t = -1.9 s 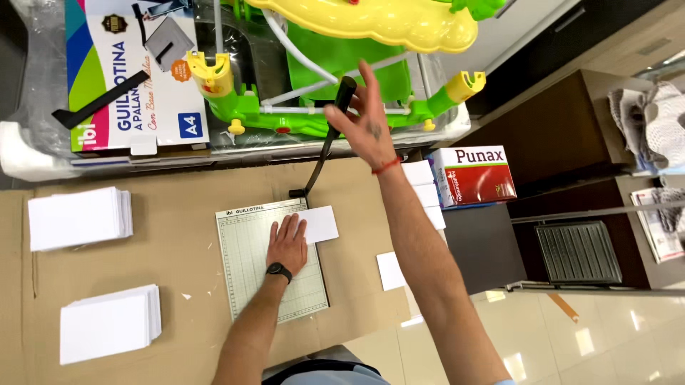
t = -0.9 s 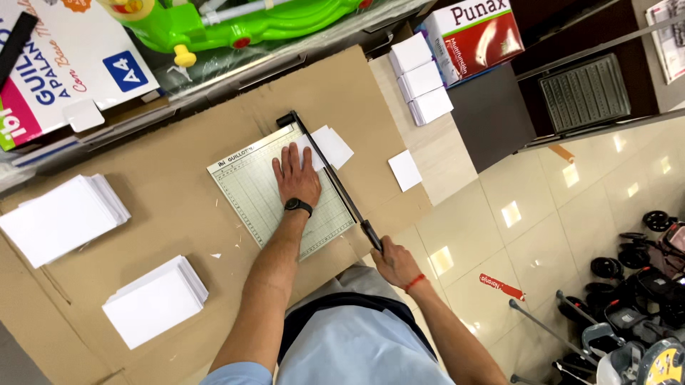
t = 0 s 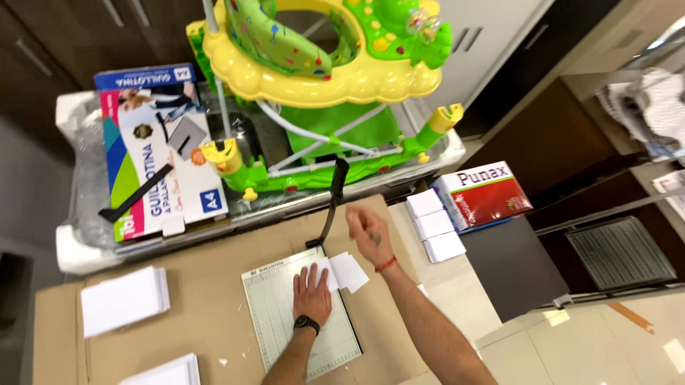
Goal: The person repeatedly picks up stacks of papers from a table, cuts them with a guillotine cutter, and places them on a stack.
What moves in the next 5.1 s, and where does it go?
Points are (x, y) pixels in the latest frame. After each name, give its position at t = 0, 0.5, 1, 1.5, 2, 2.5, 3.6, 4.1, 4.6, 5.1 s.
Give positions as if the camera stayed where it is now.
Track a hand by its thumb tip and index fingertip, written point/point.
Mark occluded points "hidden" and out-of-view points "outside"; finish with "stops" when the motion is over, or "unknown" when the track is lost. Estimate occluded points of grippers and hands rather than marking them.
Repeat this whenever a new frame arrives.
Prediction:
small batch of white paper sheets: hidden hidden hidden hidden hidden outside outside outside (255, 367) (302, 356)
left hand: (328, 284)/(327, 264) (347, 296)/(341, 276) (338, 350)/(322, 329) outside/(290, 376) outside outside outside outside outside (281, 362)/(285, 350)
right hand: (350, 212)/(345, 215) (343, 289)/(342, 290) (361, 302)/(364, 302) outside outside outside outside outside (261, 379)/(268, 371) (318, 353)/(316, 342)

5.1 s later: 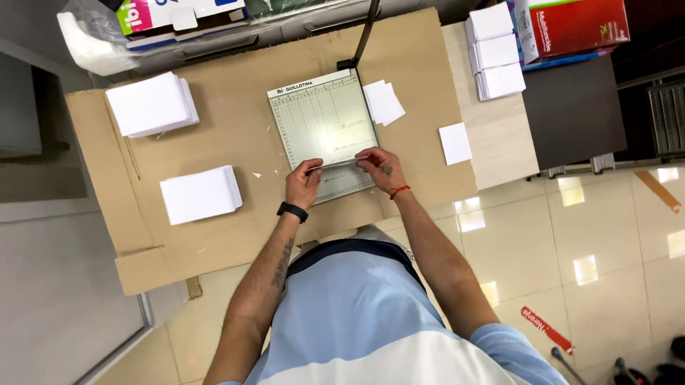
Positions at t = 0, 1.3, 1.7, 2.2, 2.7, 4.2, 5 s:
black guillotine blade lever: (369, 21) (369, 21) (369, 21) (369, 21) (369, 21) (374, 139) (381, 0)
small batch of white paper sheets: (339, 164) (367, 96) (368, 95) (367, 98) (366, 100) (371, 102) (370, 92)
left hand: (319, 167)/(323, 157) (363, 107)/(357, 90) (363, 107)/(358, 90) (363, 106)/(358, 89) (365, 108)/(359, 90) (360, 116)/(354, 93) (361, 107)/(356, 83)
right hand: (355, 162)/(355, 152) (375, 90)/(380, 96) (375, 90)/(381, 95) (378, 94)/(381, 99) (384, 103)/(387, 109) (391, 212)/(399, 207) outside

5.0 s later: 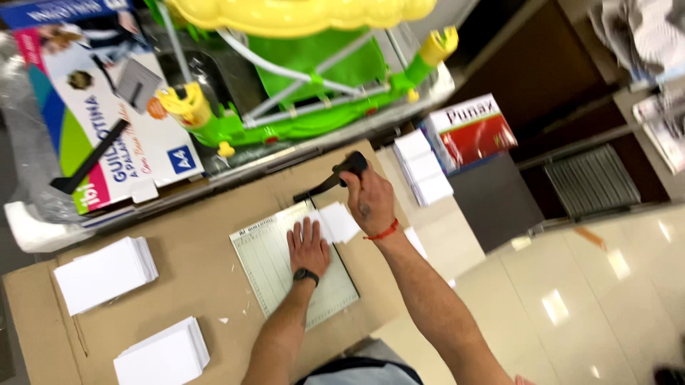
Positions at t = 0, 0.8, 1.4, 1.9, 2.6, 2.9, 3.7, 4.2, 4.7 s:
black guillotine blade lever: (334, 180) (310, 169) stops
small batch of white paper sheets: (332, 224) (319, 226) (333, 225) (397, 303) (316, 294) (295, 288) (302, 284) (299, 288) (294, 291)
left hand: (326, 238)/(318, 218) (319, 240)/(311, 221) (330, 231)/(326, 207) (393, 306)/(396, 281) (303, 295)/(304, 290) (278, 298)/(281, 289) (291, 290)/(294, 281) (287, 297)/(288, 284) (277, 302)/(283, 291)
right hand: (344, 174)/(351, 169) (324, 242)/(322, 237) (358, 254)/(361, 251) (399, 317)/(400, 318) (335, 288)/(330, 283) (306, 285)/(299, 279) (306, 283)/(300, 279) (309, 287)/(302, 280) (304, 289)/(295, 285)

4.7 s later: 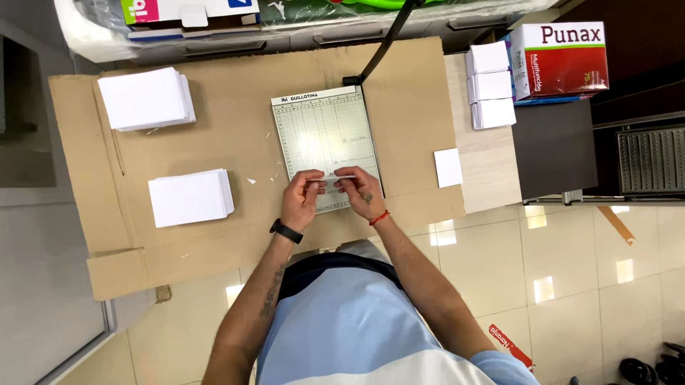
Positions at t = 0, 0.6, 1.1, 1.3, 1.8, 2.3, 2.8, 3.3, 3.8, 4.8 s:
small batch of white paper sheets: (332, 179) (327, 186) (327, 182) (328, 180) (346, 190) (458, 168) (449, 169) stops
left hand: (315, 181)/(323, 172) (312, 187)/(320, 179) (315, 184)/(319, 176) (315, 184)/(320, 174) (327, 190)/(331, 179) (361, 210)/(361, 207) (357, 258)/(350, 259) (321, 278)/(318, 279) (275, 312)/(278, 309) (233, 322)/(238, 318)
right hand: (343, 178)/(336, 170) (337, 183)/(331, 177) (338, 179)/(332, 173) (340, 179)/(335, 172) (357, 192)/(358, 188) (466, 178)/(464, 180) (428, 234)/(426, 242) (390, 200)/(390, 204) (254, 241)/(255, 232) (218, 217)/(203, 190)

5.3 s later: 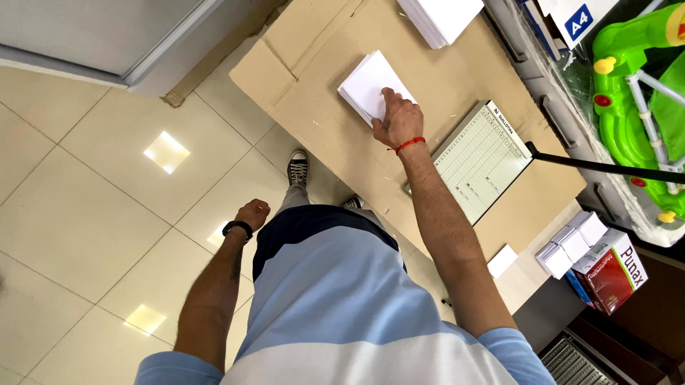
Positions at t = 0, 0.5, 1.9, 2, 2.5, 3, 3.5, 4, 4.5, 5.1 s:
small batch of white paper sheets: (377, 87) (376, 87) (451, 222) (455, 222) (486, 215) (490, 219) (502, 213) (525, 191) (520, 190) (518, 189)
left hand: (271, 207)/(270, 205) (268, 203)/(267, 201) (437, 210)/(441, 209) (442, 210)/(446, 209) (470, 207)/(479, 205) (480, 212)/(484, 208) (493, 203)/(493, 186) (509, 195)/(521, 183) (504, 196)/(513, 181) (502, 195)/(510, 180)
right hand: (376, 123)/(384, 95) (373, 124)/(382, 92) (462, 237)/(473, 231) (462, 238)/(470, 233) (495, 224)/(500, 218) (501, 227)/(501, 220) (515, 217)/(511, 217) (530, 192)/(527, 194) (528, 191)/(523, 191) (524, 189)/(520, 191)

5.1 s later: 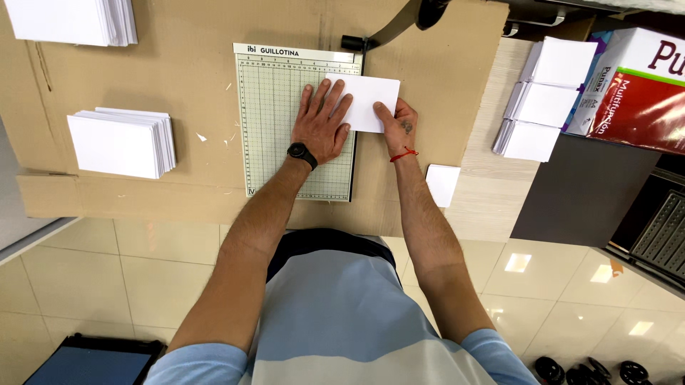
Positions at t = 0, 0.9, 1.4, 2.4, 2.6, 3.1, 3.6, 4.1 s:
black guillotine blade lever: (407, 17) (433, 6) (364, 160) (363, 143) (367, 145) (363, 142) (360, 151) (398, 104)
small batch of white paper sheets: (363, 103) (369, 105) (367, 105) (368, 115) stops
right hand: (370, 98)/(373, 101) outside (360, 236)/(376, 238) (352, 219)/(354, 229) (358, 224)/(359, 235) (352, 220)/(353, 229) (347, 228)/(348, 239) (403, 144)/(430, 112)

